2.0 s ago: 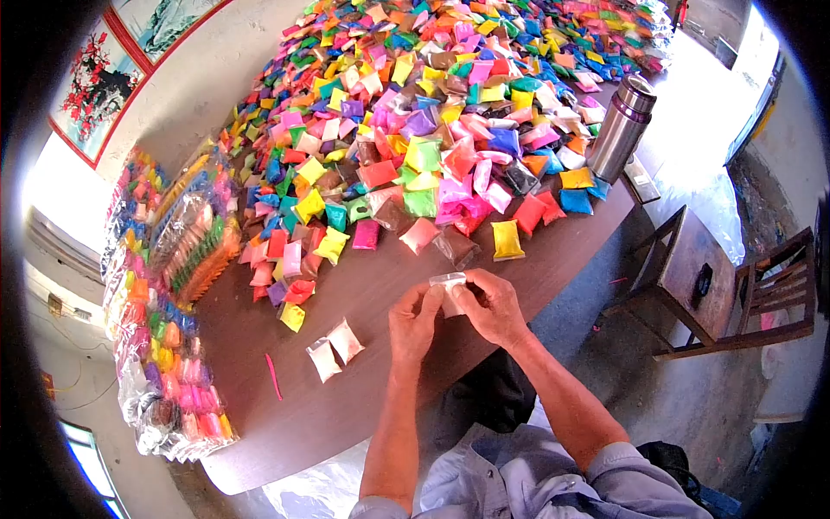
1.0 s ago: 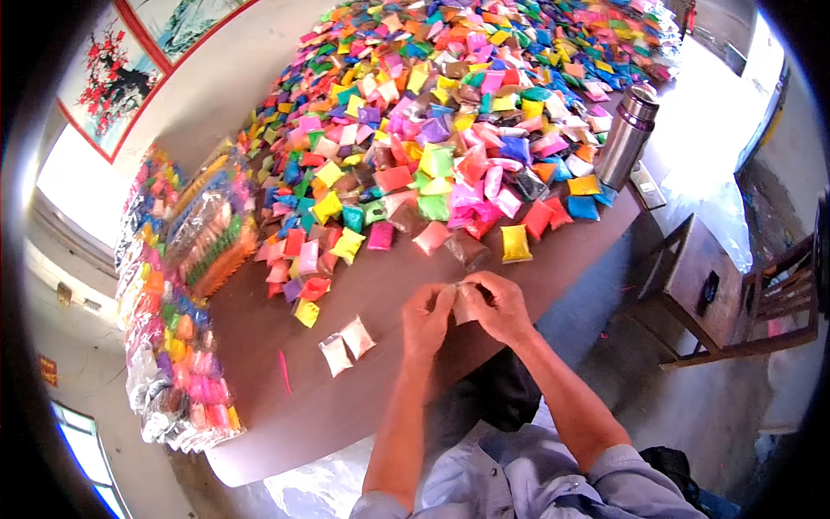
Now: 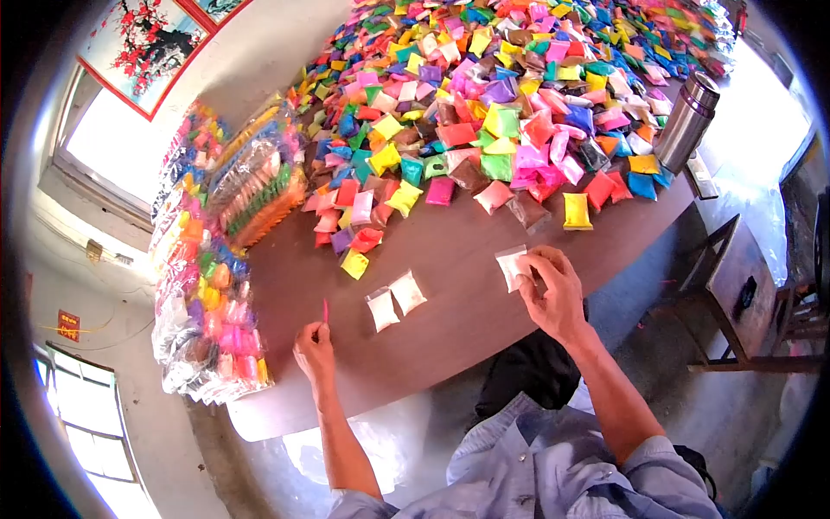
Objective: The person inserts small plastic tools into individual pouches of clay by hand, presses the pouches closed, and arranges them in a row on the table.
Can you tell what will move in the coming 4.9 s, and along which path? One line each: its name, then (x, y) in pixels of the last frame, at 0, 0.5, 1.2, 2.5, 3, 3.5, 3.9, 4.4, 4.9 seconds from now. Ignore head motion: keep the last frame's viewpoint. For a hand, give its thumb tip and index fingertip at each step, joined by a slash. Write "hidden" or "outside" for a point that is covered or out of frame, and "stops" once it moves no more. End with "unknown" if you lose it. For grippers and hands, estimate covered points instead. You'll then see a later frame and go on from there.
pink plastic clay tool: (326, 319) (326, 320) (317, 331) (494, 264) (503, 256) (499, 259) (491, 266) (493, 267) (501, 259)
left hand: (324, 326)/(319, 326) (321, 328)/(320, 329) (316, 338)/(314, 332) (487, 270)/(483, 269) (496, 257)/(493, 256) (491, 261)/(486, 258) (482, 274)/(478, 274) (482, 275)/(480, 274) (490, 264)/(486, 260)
right hand: (525, 277)/(527, 262) (520, 285)/(521, 270) (526, 286)/(521, 272) (527, 288)/(525, 279) stops

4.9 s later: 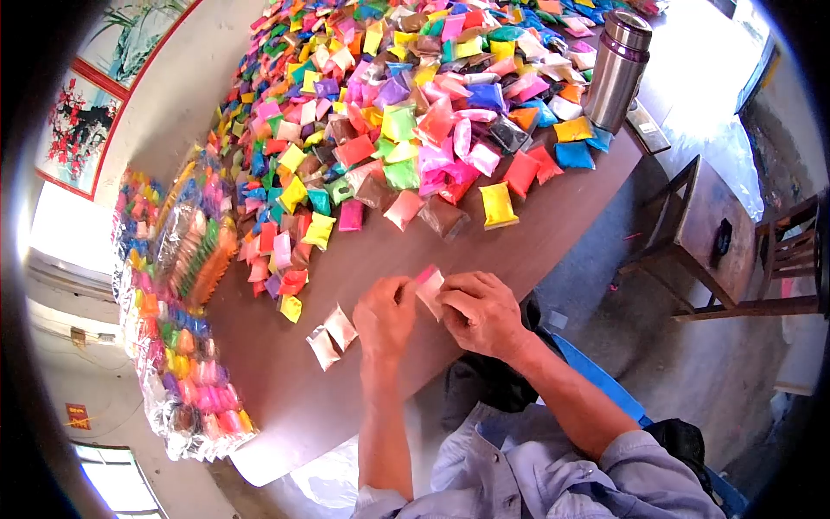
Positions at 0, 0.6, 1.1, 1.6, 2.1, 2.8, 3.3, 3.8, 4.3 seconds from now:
pink plastic clay tool: (420, 279) (417, 280) (404, 291) (414, 293) (403, 289) (395, 291) stops
pale peach clay pouch: (432, 291) (437, 285) (437, 285) (439, 281) (439, 278) (439, 274) (434, 275) (439, 259) (441, 251)
left hand: (410, 286)/(405, 281) (410, 289)/(405, 289) (398, 300)/(395, 303) (408, 302)/(404, 305) (399, 298)/(396, 300) stops
right hand: (449, 307)/(447, 301) (451, 307)/(453, 303) (450, 306)/(450, 299) (450, 305)/(446, 295) (450, 305)/(449, 294) (446, 311)/(439, 287) (438, 317)/(431, 280) (447, 282)/(446, 251) (455, 265)/(449, 241)

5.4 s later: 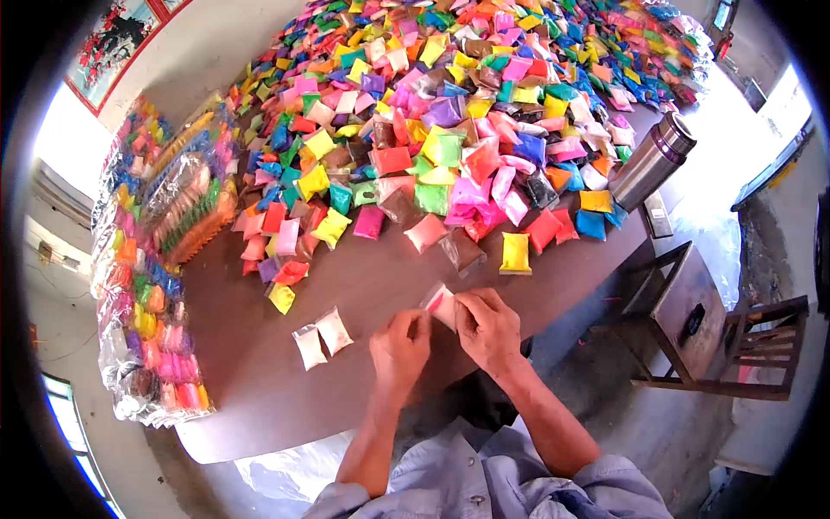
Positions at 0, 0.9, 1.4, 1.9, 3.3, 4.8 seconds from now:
pink plastic clay tool: (431, 306) (441, 293) (424, 295) (419, 294) (446, 294) (426, 311)
left hand: (423, 315)/(421, 317) (432, 300)/(426, 301) (418, 304)/(413, 304) (413, 303)/(407, 305) (439, 298)/(433, 295) (416, 318)/(409, 319)

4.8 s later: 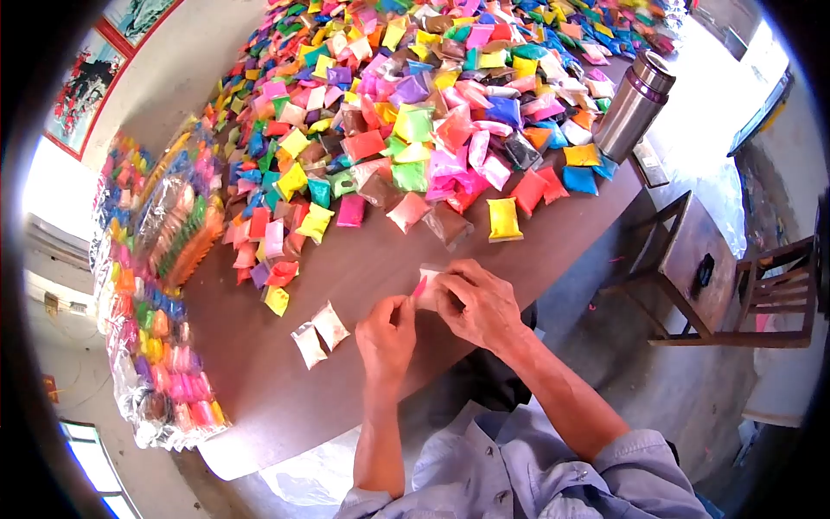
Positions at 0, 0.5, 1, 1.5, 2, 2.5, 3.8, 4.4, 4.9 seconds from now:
pink plastic clay tool: (418, 292) (411, 301) (396, 305) (402, 299) (421, 300) (409, 301) (401, 281) (308, 295) (253, 334)
pale peach clay pouch: (429, 288) (427, 289) (425, 288) (425, 288) (425, 288) (423, 288) (426, 286) (422, 290) (408, 290)
left hand: (408, 300)/(402, 303) (407, 310)/(402, 316) (398, 313)/(393, 318) (401, 308)/(396, 313) (412, 313)/(410, 314) (404, 311)/(399, 314) (396, 289)/(392, 293) (304, 309)/(306, 310) (253, 342)/(257, 346)
right hand: (447, 294)/(443, 282) (450, 293)/(436, 270) (446, 292)/(445, 283) (442, 294)/(445, 279) (441, 305)/(444, 275) (436, 307)/(442, 277) (439, 306)/(448, 279) (440, 301)/(435, 280) (428, 314)/(415, 291)

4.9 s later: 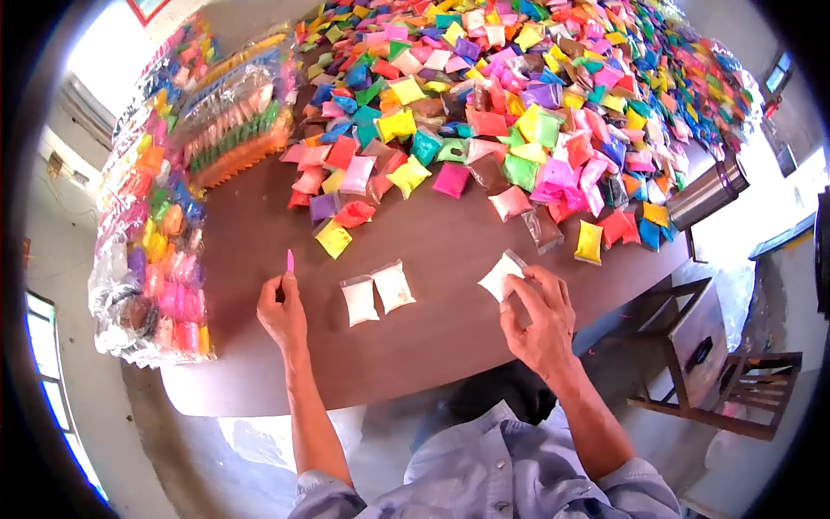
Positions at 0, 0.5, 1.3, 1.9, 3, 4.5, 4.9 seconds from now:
pale peach clay pouch: (503, 276) (431, 269) (424, 275) stops
pale peach clay pouch: (407, 62) (407, 62) (407, 62) (407, 62) (407, 62) (407, 63) (410, 46)
right hand: (512, 305)/(513, 279) (436, 289)/(426, 277) (432, 293)/(422, 282) (434, 295)/(423, 281) (436, 291)/(428, 273) (406, 64)/(411, 54) (406, 51)/(415, 49)

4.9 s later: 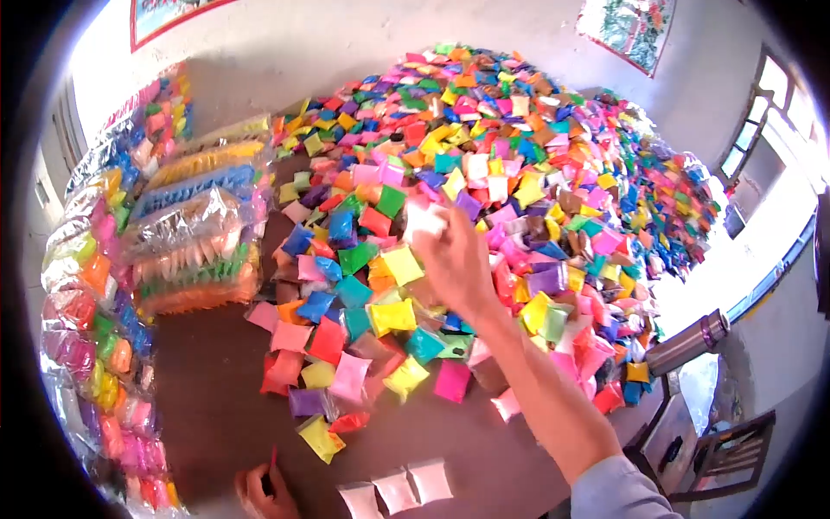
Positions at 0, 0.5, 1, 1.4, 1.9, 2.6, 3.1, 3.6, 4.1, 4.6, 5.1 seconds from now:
pale peach clay pouch: (423, 219) (530, 463) (540, 474) (556, 455) (555, 462) (564, 459) (563, 456) (560, 461) (557, 462) (552, 464) (565, 460)
left hand: (274, 468)/(269, 467) (272, 470)/(266, 469) (388, 516)/(381, 510) (555, 461)/(541, 457) (550, 459)/(544, 457) (563, 460)/(547, 463) (562, 464)/(545, 466) (557, 459)/(545, 461) (548, 455)/(538, 457) (551, 456)/(541, 458) (562, 462)/(546, 464)
right hand: (422, 233)/(431, 228) (528, 466)/(532, 449) (553, 467)/(542, 460) (567, 454)/(558, 446) (566, 451)/(555, 448) (574, 451)/(559, 445) (577, 448)/(560, 444) (571, 449)/(554, 447) (568, 452)/(554, 451) (566, 451)/(554, 453) (574, 448)/(561, 449)

